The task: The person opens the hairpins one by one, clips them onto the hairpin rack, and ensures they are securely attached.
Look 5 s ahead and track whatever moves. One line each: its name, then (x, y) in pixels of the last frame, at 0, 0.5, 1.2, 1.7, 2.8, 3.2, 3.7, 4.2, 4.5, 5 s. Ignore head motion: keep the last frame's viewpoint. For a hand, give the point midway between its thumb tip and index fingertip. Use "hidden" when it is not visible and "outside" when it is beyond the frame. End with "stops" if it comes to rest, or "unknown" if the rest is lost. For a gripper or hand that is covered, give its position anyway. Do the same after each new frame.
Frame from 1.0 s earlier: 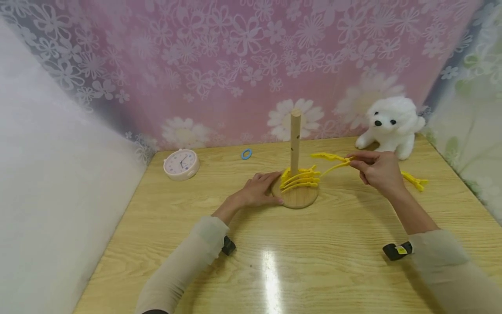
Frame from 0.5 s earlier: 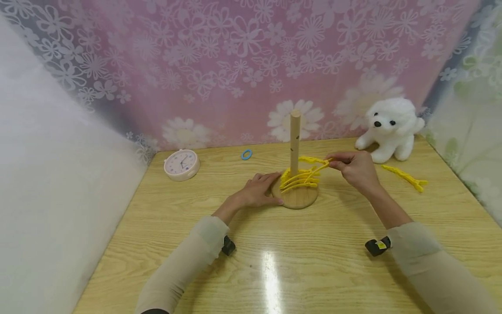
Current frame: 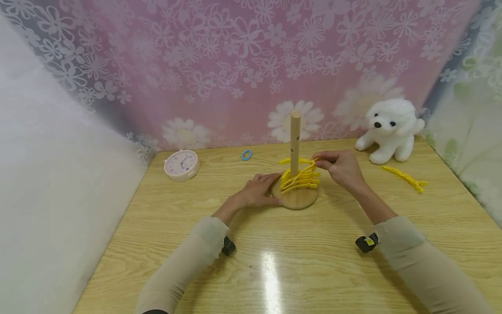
right hand: (318, 160) (316, 162) (317, 163) (316, 163) (316, 164) (338, 163) (382, 171) (419, 177) (419, 178) (417, 183)

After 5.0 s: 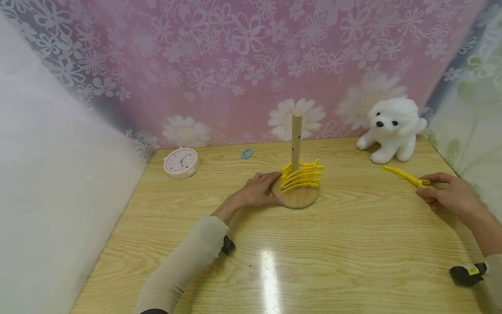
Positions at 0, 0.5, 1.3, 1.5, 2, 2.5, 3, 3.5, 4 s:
yellow banana hair clip: (406, 176) (406, 179) (380, 165) (371, 163) (348, 157) (321, 153) (304, 157) (301, 161) (301, 162)
right hand: (419, 183) (420, 181) (398, 167) (390, 164) (368, 156) (338, 151) (322, 153) (319, 156) (318, 158)

